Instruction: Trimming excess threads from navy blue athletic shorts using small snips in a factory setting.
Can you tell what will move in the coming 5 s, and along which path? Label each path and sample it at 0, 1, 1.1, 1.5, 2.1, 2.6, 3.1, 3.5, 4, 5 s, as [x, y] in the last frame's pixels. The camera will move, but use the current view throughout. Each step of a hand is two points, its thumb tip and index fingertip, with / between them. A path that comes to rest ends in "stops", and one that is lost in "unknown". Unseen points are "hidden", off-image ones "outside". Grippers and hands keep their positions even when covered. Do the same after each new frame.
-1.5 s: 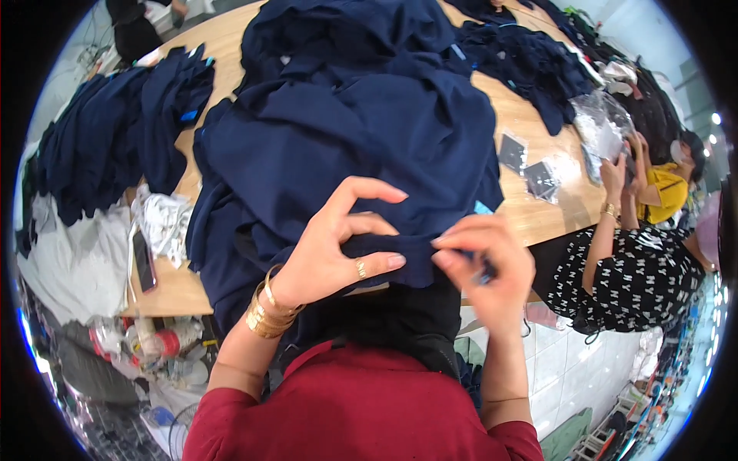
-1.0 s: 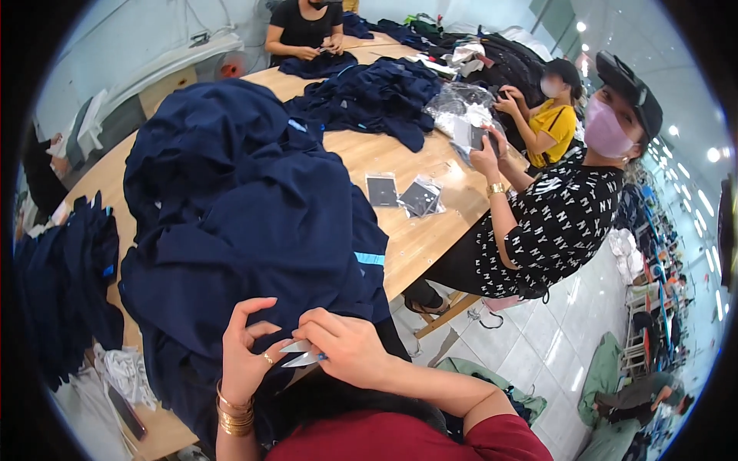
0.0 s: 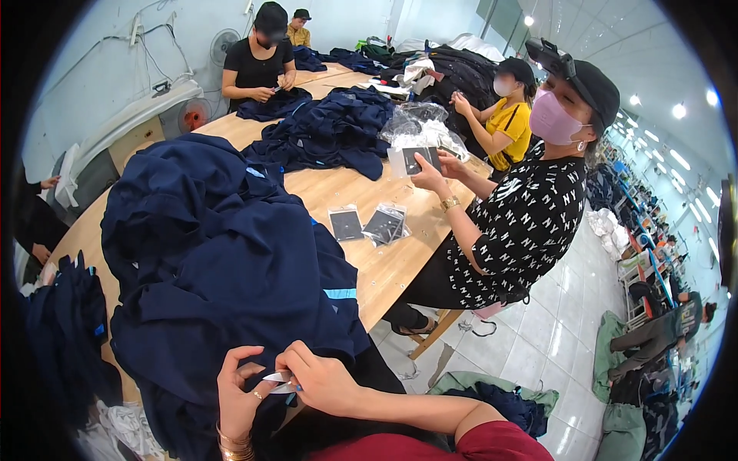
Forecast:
navy athletic shorts with blue stripes: [236, 305] [237, 303] [238, 302] [230, 304] [251, 296] [251, 299] [250, 302] [244, 310] [212, 336] [201, 349]
small metal thread snips: [285, 383] [306, 382] [308, 384] [303, 381] [294, 378] [294, 381] [301, 371] [296, 373] [306, 371] [328, 365]
left hand: [276, 387]/[259, 354] [276, 384]/[259, 356] [275, 383]/[257, 355] [276, 384]/[262, 358] [272, 386]/[257, 359] [272, 389]/[258, 364] [270, 387]/[256, 362] [268, 397]/[251, 368] [241, 383]/[237, 379] [225, 387]/[216, 380]
right hand: [296, 377]/[286, 367] [302, 375]/[295, 361] [297, 374]/[296, 365] [297, 373]/[287, 359] [292, 372]/[280, 356] [293, 377]/[280, 359] [289, 375]/[280, 357] [289, 392]/[281, 370] [285, 367]/[295, 348] [303, 352]/[291, 342]

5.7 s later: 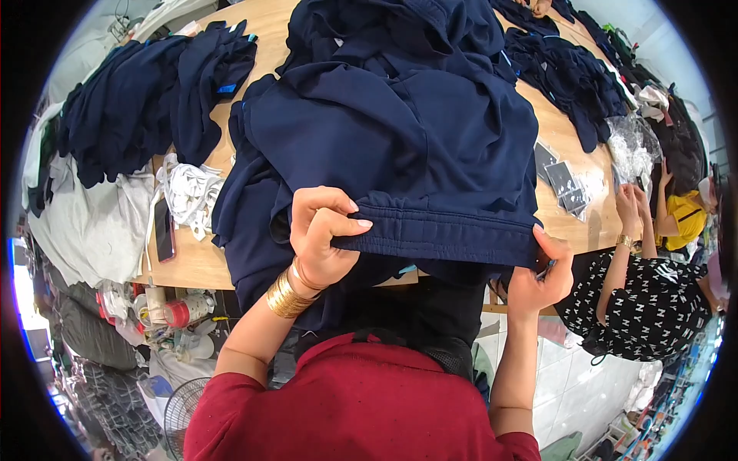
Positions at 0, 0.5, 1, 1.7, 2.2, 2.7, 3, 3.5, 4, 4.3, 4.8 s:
navy athletic shorts with blue stripes: [398, 167] [398, 162] [409, 158] [409, 163] [427, 160] [441, 168] [405, 200] [389, 197] [361, 169] [375, 162] [390, 171]
small metal thread snips: [542, 267] [561, 277] [549, 274] [509, 211] [447, 197] [544, 192] [587, 192] [636, 193] [586, 107] [547, 63] [471, 126]
left hand: [357, 218]/[359, 222] [260, 174]/[265, 168] [254, 166]/[255, 167] [401, 238]/[411, 198] [423, 223]/[417, 195] [379, 245]/[370, 216] [257, 206]/[236, 198] [244, 158]/[231, 184] [92, 197]/[124, 173] [235, 80]/[233, 74] [498, 295]/[504, 281]
right hand: [526, 236]/[537, 229] [552, 251]/[561, 238] [541, 257]/[553, 236] [486, 213]/[491, 183] [417, 211]/[438, 159] [591, 125]/[596, 131] [620, 155]/[623, 161] [612, 167]/[614, 168] unknown

